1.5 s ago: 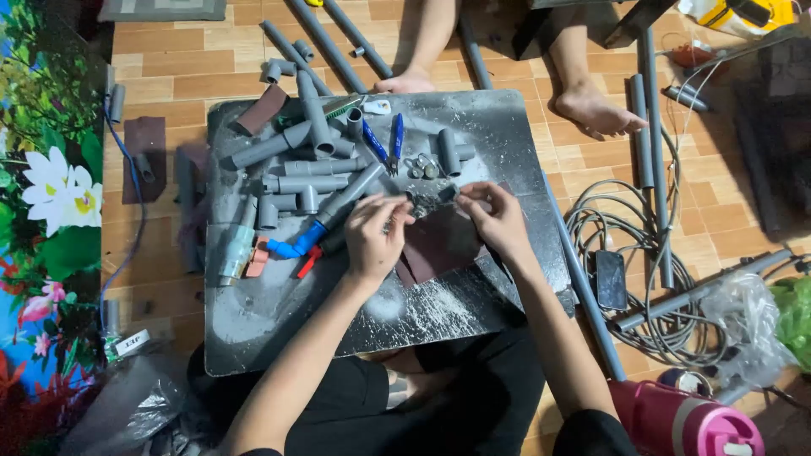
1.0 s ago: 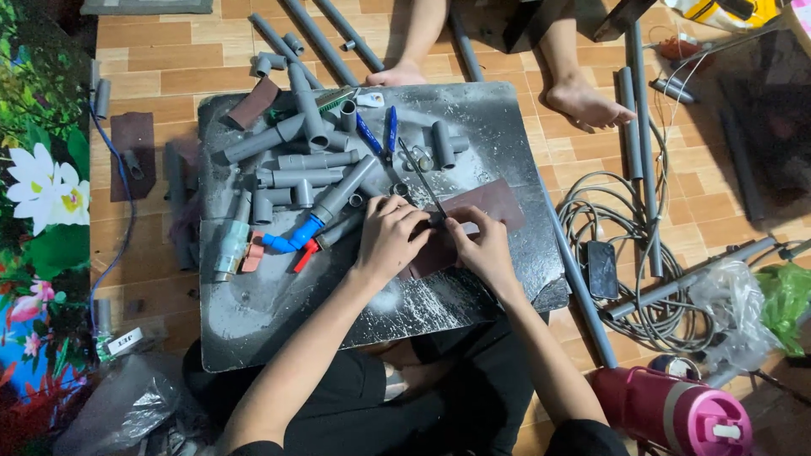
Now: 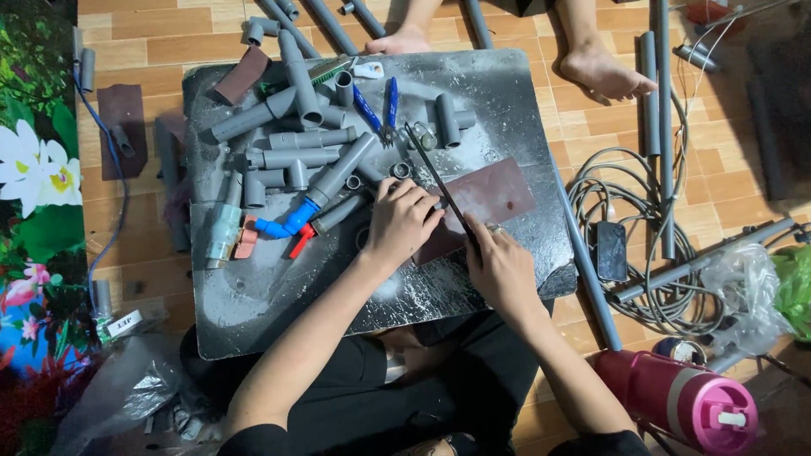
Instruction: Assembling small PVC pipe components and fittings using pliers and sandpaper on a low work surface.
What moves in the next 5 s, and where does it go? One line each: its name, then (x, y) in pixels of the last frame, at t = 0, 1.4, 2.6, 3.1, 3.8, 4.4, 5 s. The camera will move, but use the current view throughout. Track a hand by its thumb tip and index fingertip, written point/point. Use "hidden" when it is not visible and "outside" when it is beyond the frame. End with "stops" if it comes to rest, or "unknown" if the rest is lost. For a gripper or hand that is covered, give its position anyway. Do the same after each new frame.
long flat metal saw blade with dark handle: (444, 190) (455, 209) (454, 206) (447, 193) (457, 206) (449, 191) (457, 205)
right hand: (468, 243)/(466, 217) (494, 286)/(481, 244) (492, 288)/(482, 247) (486, 267)/(472, 225) (498, 287)/(487, 245) (488, 266)/(476, 224) (496, 286)/(482, 241)

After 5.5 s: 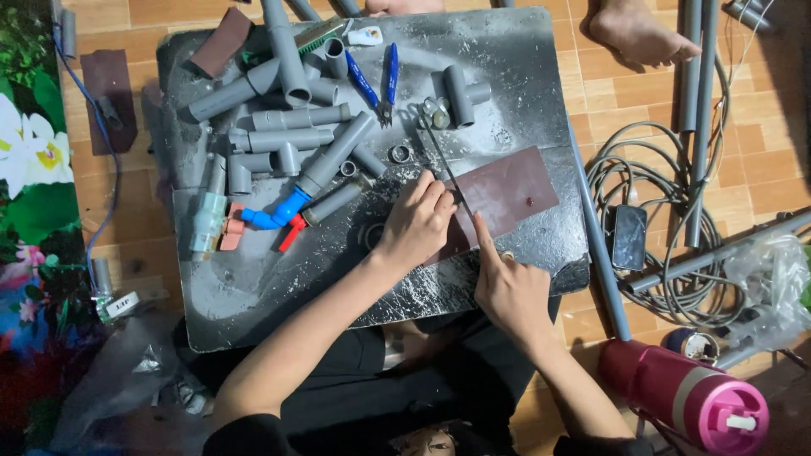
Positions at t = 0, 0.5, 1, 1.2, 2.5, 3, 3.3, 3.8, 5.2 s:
long flat metal saw blade with dark handle: (450, 172) (439, 156) (433, 151) (454, 190) (438, 156) (453, 181) (441, 153) (459, 182) (443, 171)
right hand: (491, 262)/(476, 215) (479, 247)/(464, 206) (479, 239)/(457, 198) (494, 280)/(472, 233) (482, 248)/(462, 205) (490, 277)/(472, 228) (486, 250)/(463, 207) (488, 272)/(469, 227) (484, 256)/(463, 214)

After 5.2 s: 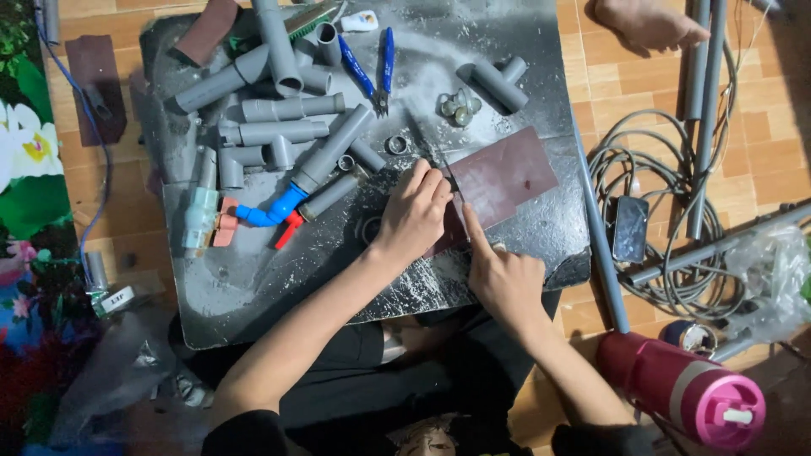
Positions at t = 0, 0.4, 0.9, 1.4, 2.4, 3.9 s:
long flat metal saw blade with dark handle: (444, 162) (444, 160) (456, 173) (464, 199) (451, 171) (375, 103)
short gray PVC pipe piece: (452, 186) (452, 183) (455, 189) (458, 189) (455, 185) (405, 137)
left hand: (450, 191)/(442, 195) (451, 188)/(441, 193) (459, 192)/(448, 197) (450, 197)/(451, 191) (453, 192)/(445, 195) (399, 137)/(385, 123)
right hand: (485, 250)/(463, 207) (484, 250)/(462, 205) (487, 270)/(469, 221) (503, 292)/(490, 252) (489, 264)/(471, 212) (426, 147)/(406, 116)

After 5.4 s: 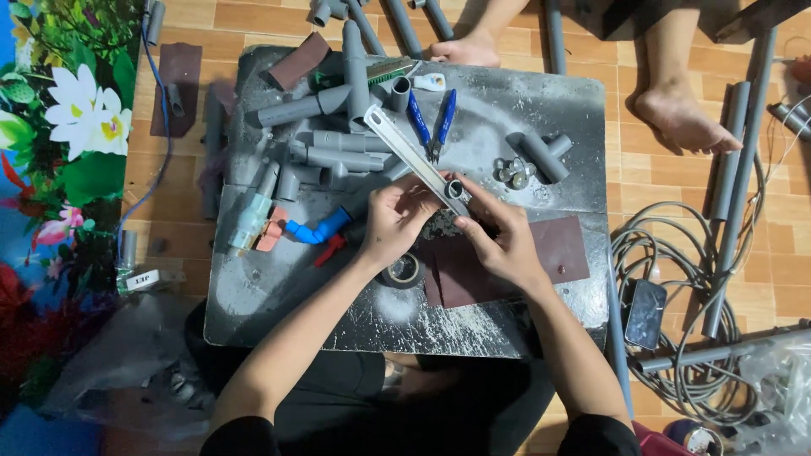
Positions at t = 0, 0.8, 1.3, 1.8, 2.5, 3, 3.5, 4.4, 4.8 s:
long flat metal saw blade with dark handle: (416, 161) (432, 153) (412, 171) (410, 169) (410, 178) (442, 157) (478, 126) (478, 163) (427, 157)
short gray PVC pipe piece: (454, 190) (467, 183) (448, 193) (453, 190) (454, 196) (453, 189) (481, 167) (441, 191) (446, 191)
left hand: (448, 188)/(451, 181) (440, 189)/(446, 175) (450, 203)/(441, 172) (449, 202)/(437, 174) (450, 214)/(437, 189) (453, 200)/(445, 181) (466, 206)/(462, 186) (436, 189)/(439, 160) (453, 200)/(443, 176)
right hand: (459, 219)/(459, 177) (465, 214)/(468, 168) (456, 216)/(457, 181) (463, 213)/(455, 191) (464, 220)/(458, 200) (475, 206)/(475, 182) (499, 187)/(502, 159) (483, 195)/(493, 167) (462, 205)/(466, 181)

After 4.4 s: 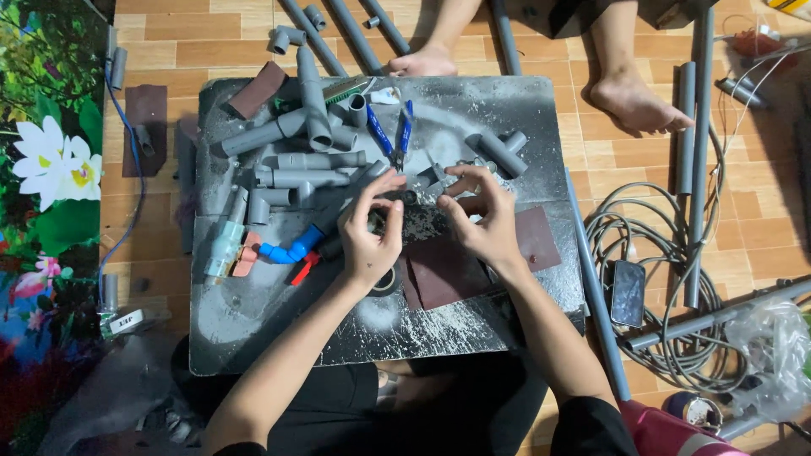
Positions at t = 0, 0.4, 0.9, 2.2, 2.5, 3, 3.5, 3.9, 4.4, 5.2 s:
long flat metal saw blade with dark handle: (435, 167) (385, 168) (372, 195) (382, 188) (378, 189) (373, 187) (375, 189) (379, 189) (384, 195) (387, 197)
left hand: (396, 196)/(395, 169) (416, 205)/(404, 184) (414, 201)/(407, 185) (406, 201)/(404, 187) (407, 204)/(403, 187) (410, 203)/(404, 182) (412, 205)/(406, 184) (406, 202)/(400, 184) (415, 210)/(410, 189) (424, 210)/(414, 188)
right hand: (444, 196)/(449, 169) (424, 209)/(424, 185) (427, 204)/(419, 199) (450, 186)/(452, 186) (420, 217)/(425, 201) (432, 207)/(420, 202) (429, 215)/(428, 214) (452, 182)/(458, 186) (414, 220)/(421, 188) (425, 212)/(422, 199)

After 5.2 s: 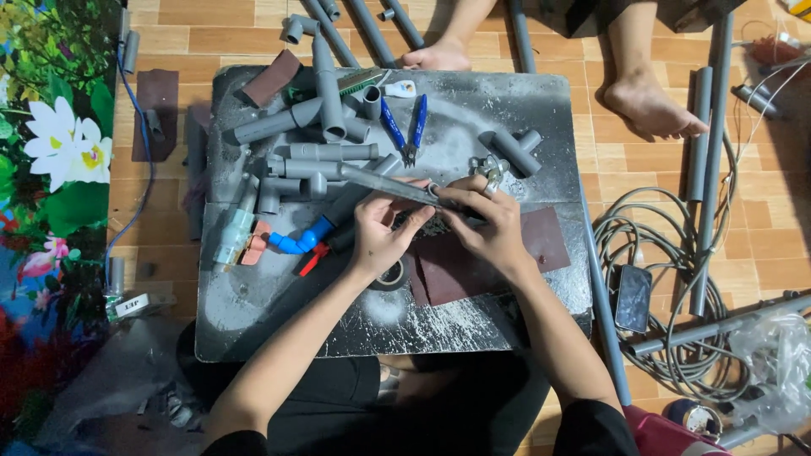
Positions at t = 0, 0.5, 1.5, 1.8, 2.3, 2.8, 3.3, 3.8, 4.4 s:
long flat metal saw blade with dark handle: (400, 190) (392, 189) (403, 187) (413, 193) (438, 165) (433, 160) (434, 157) (434, 157) (437, 171)
short gray PVC pipe piece: (431, 190) (431, 192) (431, 187) (418, 177) (420, 194) (423, 197) (426, 199) (425, 198) (415, 190)
left hand: (437, 204)/(428, 182) (430, 201)/(429, 183) (424, 197)/(421, 176) (405, 189)/(407, 171) (406, 190)/(416, 174) (405, 184)/(416, 182) (411, 184)/(425, 184) (414, 183)/(425, 185) (397, 177)/(411, 174)
right hand: (439, 206)/(436, 193) (440, 205)/(438, 193) (435, 212)/(444, 183) (437, 212)/(448, 190) (462, 201)/(467, 186) (436, 217)/(433, 204) (431, 217)/(429, 205) (430, 217)/(429, 209) (439, 205)/(443, 191)

